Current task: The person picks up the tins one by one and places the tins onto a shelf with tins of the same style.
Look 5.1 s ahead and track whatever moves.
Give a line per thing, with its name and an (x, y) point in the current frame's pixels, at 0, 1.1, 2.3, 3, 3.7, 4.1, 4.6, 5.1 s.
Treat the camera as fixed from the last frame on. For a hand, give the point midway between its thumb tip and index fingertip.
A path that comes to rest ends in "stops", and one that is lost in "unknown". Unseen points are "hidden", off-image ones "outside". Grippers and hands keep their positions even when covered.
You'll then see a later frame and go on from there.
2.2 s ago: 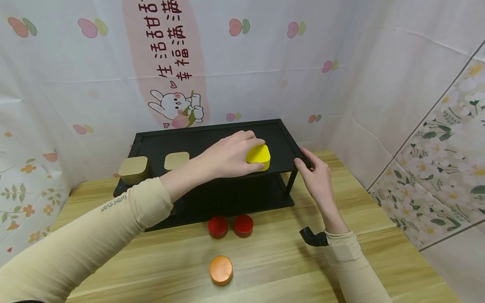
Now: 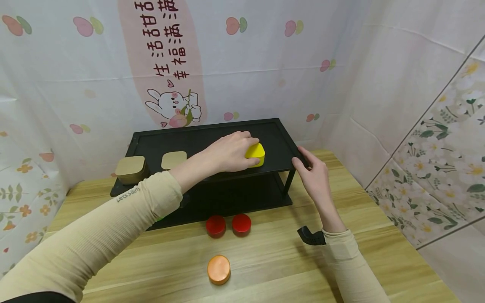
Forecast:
left hand: (261, 152) (265, 145) (244, 196) (229, 230) (226, 253) (226, 264) (224, 267) (223, 270)

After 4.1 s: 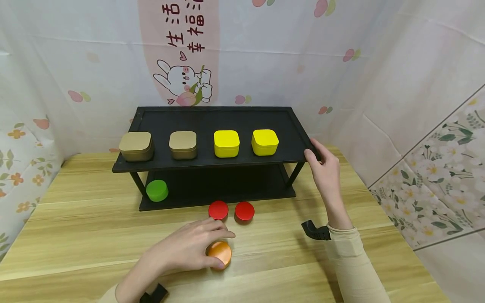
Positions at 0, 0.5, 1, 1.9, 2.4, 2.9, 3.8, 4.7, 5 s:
orange round tin: (220, 255) (220, 255) (220, 256) (220, 255) (214, 246) (202, 224) (191, 191) (187, 185) (186, 186)
left hand: (232, 253) (230, 256) (228, 259) (227, 257) (222, 247) (211, 228) (198, 193) (194, 184) (193, 185)

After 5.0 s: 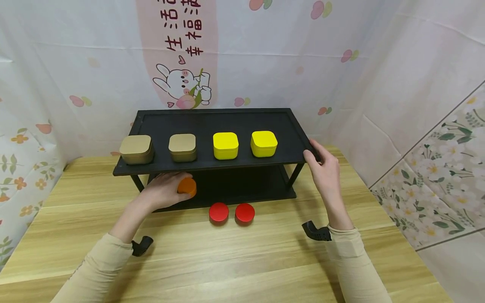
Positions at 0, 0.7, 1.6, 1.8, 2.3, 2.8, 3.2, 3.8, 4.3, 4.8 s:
left hand: (193, 187) (193, 189) (193, 187) (193, 187) (202, 188) (215, 199) (223, 207) (226, 213) (227, 216) (225, 217)

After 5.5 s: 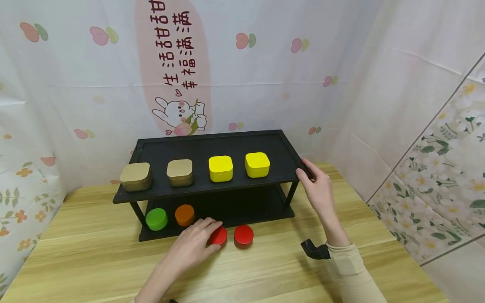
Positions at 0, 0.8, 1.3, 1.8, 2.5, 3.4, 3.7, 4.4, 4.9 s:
red round tin: (218, 237) (219, 222) (220, 214) (221, 211) stops
left hand: (223, 236) (225, 222) (226, 214) (226, 210) (227, 209) (227, 209) (227, 209) (229, 206) (235, 208)

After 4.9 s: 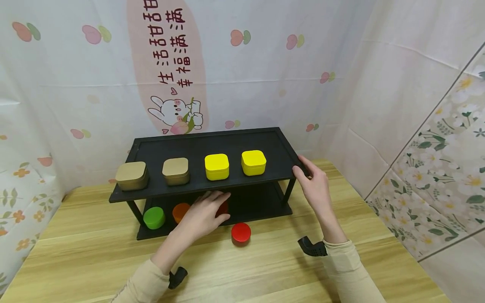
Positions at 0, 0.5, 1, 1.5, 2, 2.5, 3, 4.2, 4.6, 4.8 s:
red round tin: (241, 233) (241, 233) (241, 233) (241, 233) (242, 233) (242, 234) (244, 233) (250, 215) (253, 207) (253, 206)
left hand: (232, 206) (240, 218) (246, 228) (249, 233) (248, 236) (248, 236) (250, 235) (256, 215) (259, 207) (259, 205)

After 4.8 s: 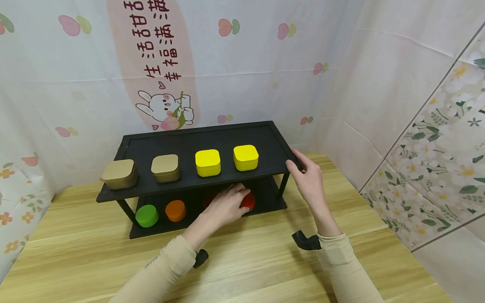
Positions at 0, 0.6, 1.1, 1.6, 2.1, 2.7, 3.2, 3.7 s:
left hand: (252, 201) (252, 198) (251, 198) (251, 198) (250, 196) (237, 196) (225, 208) (203, 224)

